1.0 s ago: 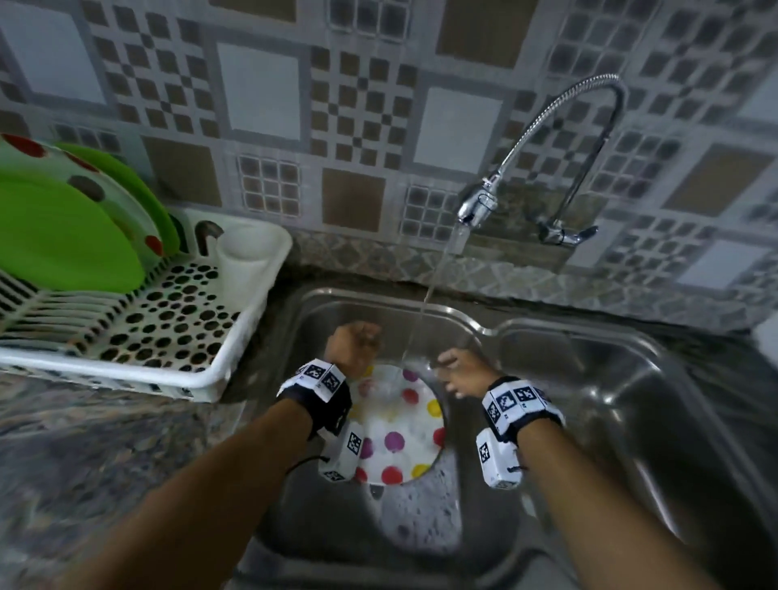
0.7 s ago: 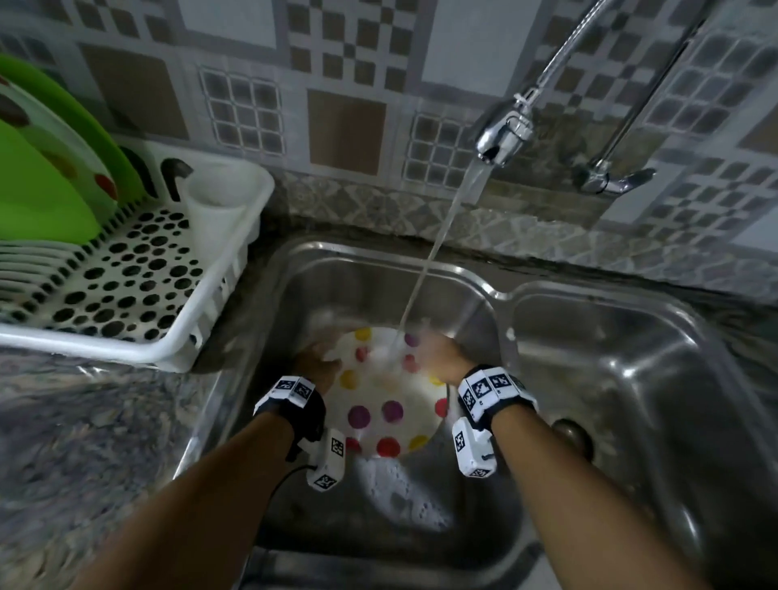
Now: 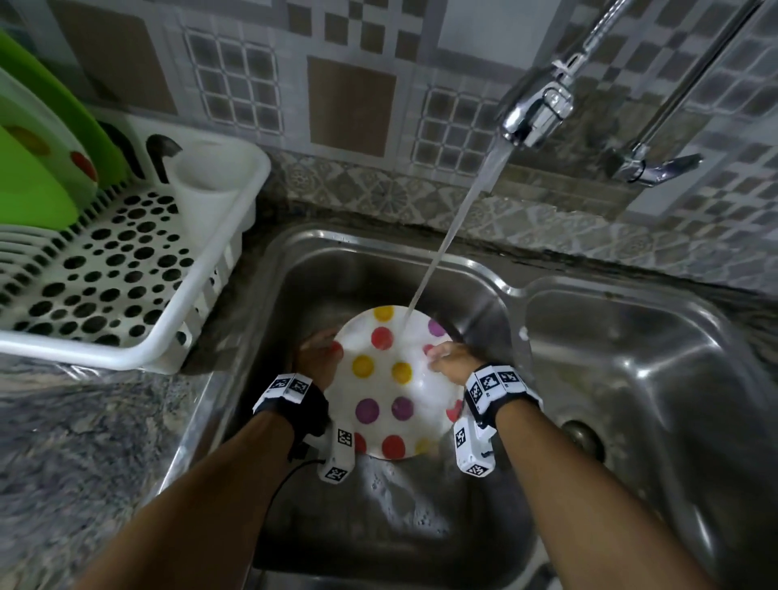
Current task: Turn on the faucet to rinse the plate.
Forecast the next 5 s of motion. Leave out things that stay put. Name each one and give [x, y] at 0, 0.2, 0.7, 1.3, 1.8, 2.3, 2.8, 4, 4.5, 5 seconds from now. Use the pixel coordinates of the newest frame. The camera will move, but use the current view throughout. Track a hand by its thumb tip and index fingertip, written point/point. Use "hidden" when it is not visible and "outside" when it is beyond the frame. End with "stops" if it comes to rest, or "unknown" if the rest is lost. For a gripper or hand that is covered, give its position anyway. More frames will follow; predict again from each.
white plate with colorful polka dots: [391, 382] [394, 356] [409, 317] [460, 273] [438, 281] [382, 244] [472, 252] outside outside outside
left hand: [338, 352]/[345, 334] [341, 325]/[346, 313] [381, 297]/[373, 262] [435, 231]/[458, 197] [400, 204]/[412, 167] [326, 169]/[334, 150] [480, 350]/[513, 279] outside outside outside
right hand: [433, 366]/[429, 360] [447, 353]/[442, 353] [486, 303]/[471, 293] [569, 227]/[544, 245] [526, 262]/[530, 246] [453, 211]/[459, 171] [561, 233]/[560, 222] outside outside outside

